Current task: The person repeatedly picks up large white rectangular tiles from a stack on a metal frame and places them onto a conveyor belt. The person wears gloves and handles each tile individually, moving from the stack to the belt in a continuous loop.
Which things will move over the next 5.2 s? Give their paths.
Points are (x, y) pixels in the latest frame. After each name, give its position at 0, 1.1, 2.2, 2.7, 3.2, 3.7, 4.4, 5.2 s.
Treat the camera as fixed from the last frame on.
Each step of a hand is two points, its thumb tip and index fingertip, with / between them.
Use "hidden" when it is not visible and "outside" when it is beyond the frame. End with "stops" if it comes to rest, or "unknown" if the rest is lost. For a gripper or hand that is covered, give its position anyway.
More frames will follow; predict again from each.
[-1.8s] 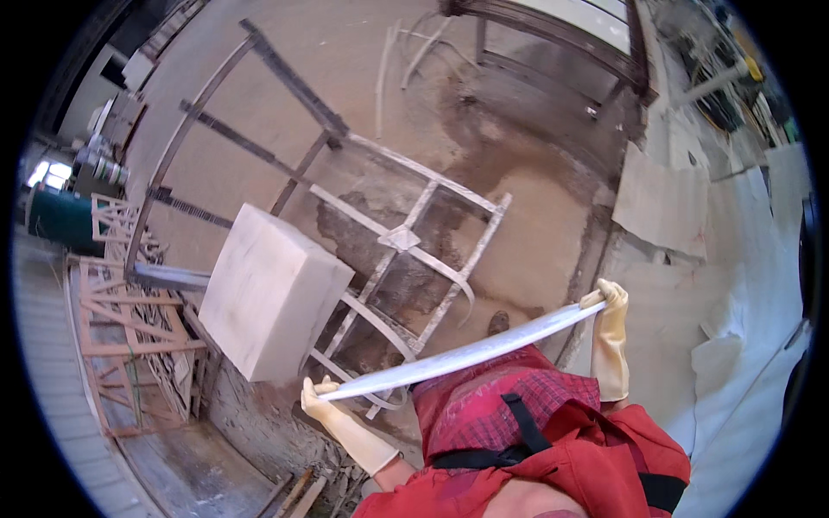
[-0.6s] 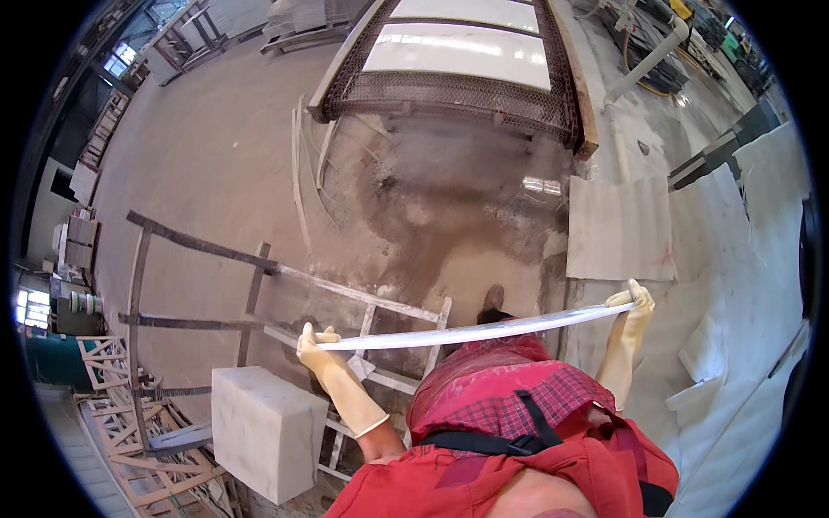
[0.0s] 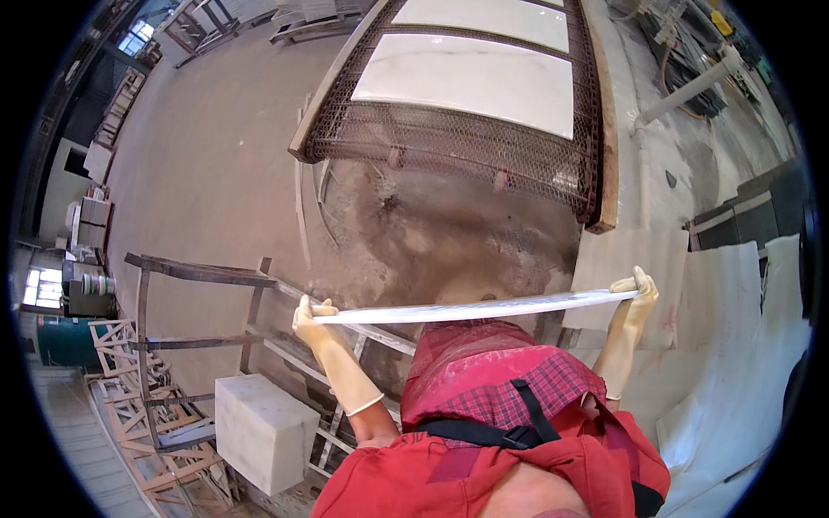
white marble tile with small brown spot: (477, 310) (436, 158) (444, 164) (454, 172) (448, 166) (441, 166) (439, 150) (440, 144)
left hand: (301, 298)/(313, 305) (315, 119)/(322, 126) (327, 175)/(324, 193) (327, 167)/(335, 180) (324, 163)/(329, 178) (320, 170)/(322, 183) (327, 159)/(328, 175) (338, 234)/(352, 230)
right hand: (640, 268)/(631, 281) (595, 154)/(583, 164) (593, 149)/(593, 142) (567, 222)/(552, 245) (553, 217)/(558, 242) (549, 220)/(549, 242) (557, 217)/(552, 236) (557, 211)/(547, 228)

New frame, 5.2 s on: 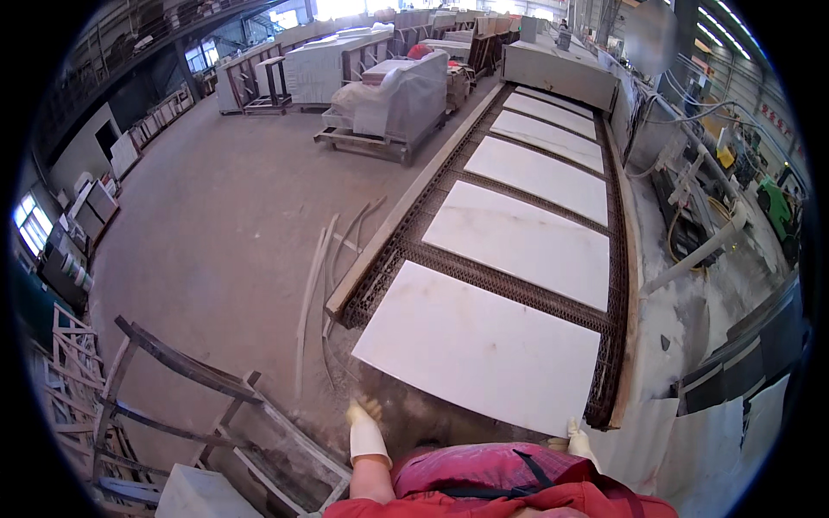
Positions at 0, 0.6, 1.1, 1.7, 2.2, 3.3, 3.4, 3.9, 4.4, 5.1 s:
left hand: (352, 398)/(366, 397) outside outside outside outside outside outside outside outside outside
right hand: (574, 416)/(560, 428) (567, 414)/(548, 433) (558, 437)/(542, 449) outside outside outside outside outside outside outside

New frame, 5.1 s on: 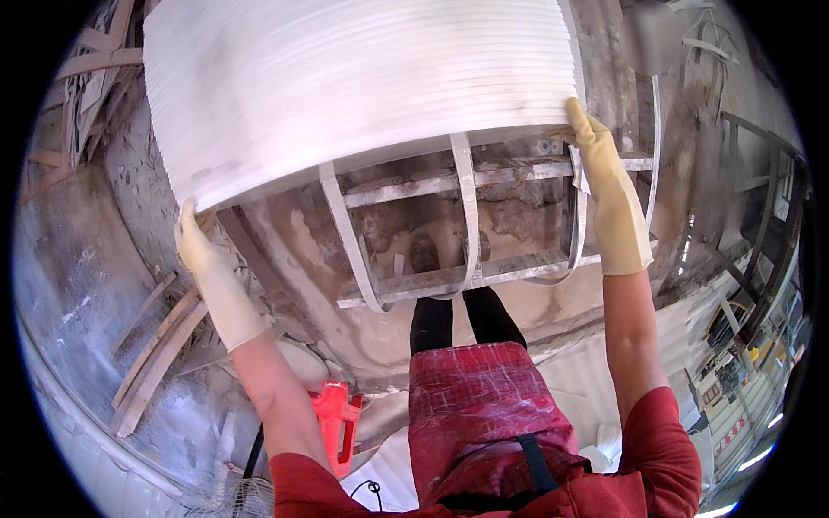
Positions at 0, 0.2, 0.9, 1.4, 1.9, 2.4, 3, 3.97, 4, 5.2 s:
white marble tile with long dark vein: (386, 152) (377, 158) (385, 156) (386, 182) (395, 211) (466, 357) (529, 460) (673, 441) (677, 436) (776, 320)
left hand: (187, 197)/(194, 203) (190, 192)/(194, 206) (187, 193)/(193, 202) (193, 232)/(206, 228) (211, 257)/(226, 247) (291, 350)/(302, 360) (326, 444)/(328, 452) (732, 375)/(726, 382) (736, 367)/(730, 374) (804, 241)/(803, 245)
right hand: (570, 102)/(557, 110) (568, 102)/(554, 112) (571, 104)/(558, 105) (558, 160)/(554, 137) (545, 177)/(531, 179) (612, 330)/(604, 334) (615, 434)/(610, 440) (658, 457)/(652, 457) (661, 454)/(655, 455) (762, 347)/(761, 350)

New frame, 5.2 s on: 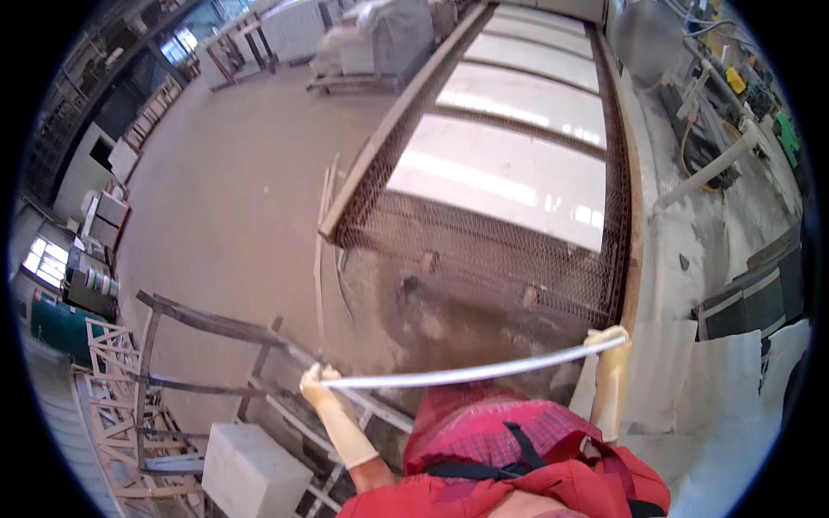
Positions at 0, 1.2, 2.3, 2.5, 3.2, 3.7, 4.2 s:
white marble tile with long dark vein: (477, 373) (461, 246) (454, 264) (460, 264) (466, 269) (462, 270) (475, 287)
left hand: (317, 366)/(317, 372) (367, 198)/(364, 213) (343, 293)/(363, 284) (343, 289)/(361, 283) (343, 281)/(363, 276) (340, 298)/(357, 292) (373, 446)/(385, 438)
right hand: (599, 332)/(599, 339) (604, 300)/(602, 290) (594, 258)/(601, 245) (598, 266)/(606, 248) (575, 339)/(581, 358) (573, 341)/(572, 355) (567, 341)/(563, 342)

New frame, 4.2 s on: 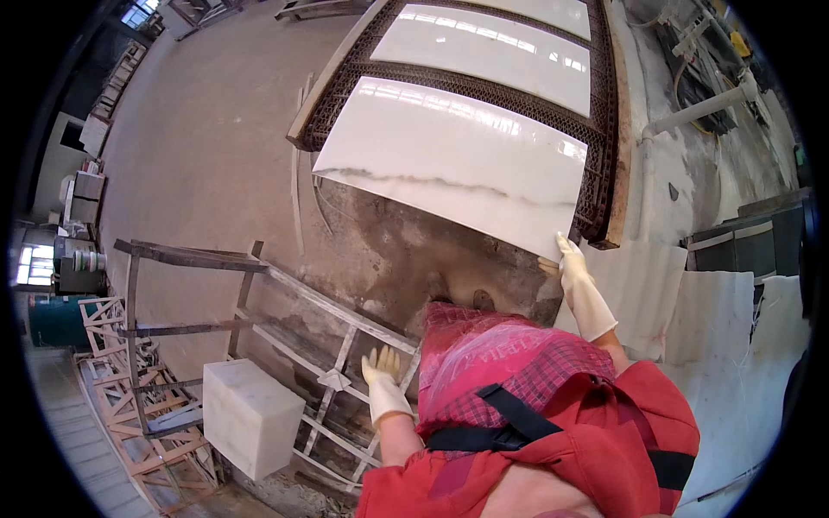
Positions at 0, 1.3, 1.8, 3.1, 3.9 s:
white marble tile with long dark vein: (456, 161) (463, 143) (454, 123) stops
left hand: (359, 355)/(370, 346) (386, 415)/(394, 409) (424, 436)/(427, 431) (424, 502)/(429, 495) (317, 506)/(320, 500)
right hand: (558, 231)/(553, 234) (564, 207)/(550, 219) (473, 294)/(474, 299) (364, 414)/(372, 407) (346, 433)/(354, 429)

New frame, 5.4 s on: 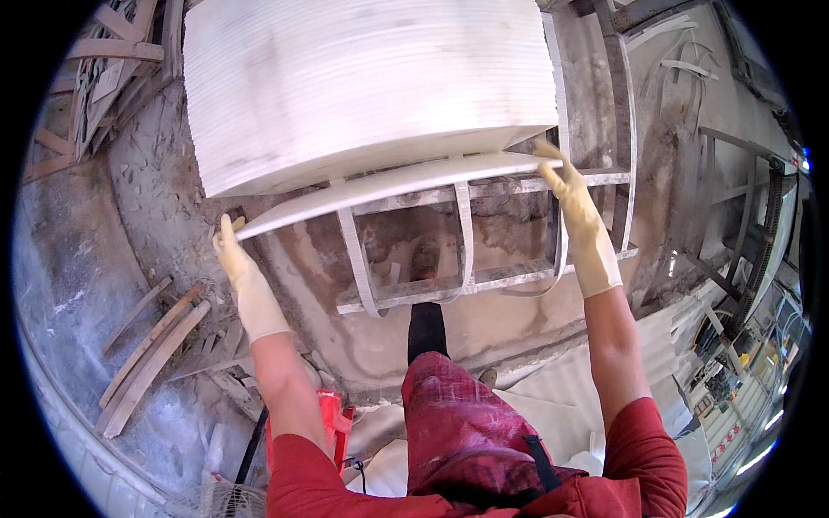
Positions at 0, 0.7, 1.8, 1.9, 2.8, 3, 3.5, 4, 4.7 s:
plain white marble tile: (391, 184) (502, 347) (672, 420) (682, 410) (744, 342) (754, 323) (773, 280) (772, 275) (771, 274)
left hand: (223, 217)/(233, 220) (330, 327)/(331, 331) (705, 363)/(705, 366) (712, 343)/(712, 346) (768, 280)/(770, 280) (777, 254)/(778, 255) (793, 218)/(794, 215) (791, 206)/(790, 205) (796, 207)/(792, 199)
right hand: (541, 165)/(544, 142) (613, 351)/(601, 348) (660, 443)/(653, 440) (673, 432)/(667, 433) (723, 377)/(723, 379) (733, 362)/(733, 364) (743, 339)/(745, 339) (747, 332)/(749, 329) (747, 324)/(747, 317)

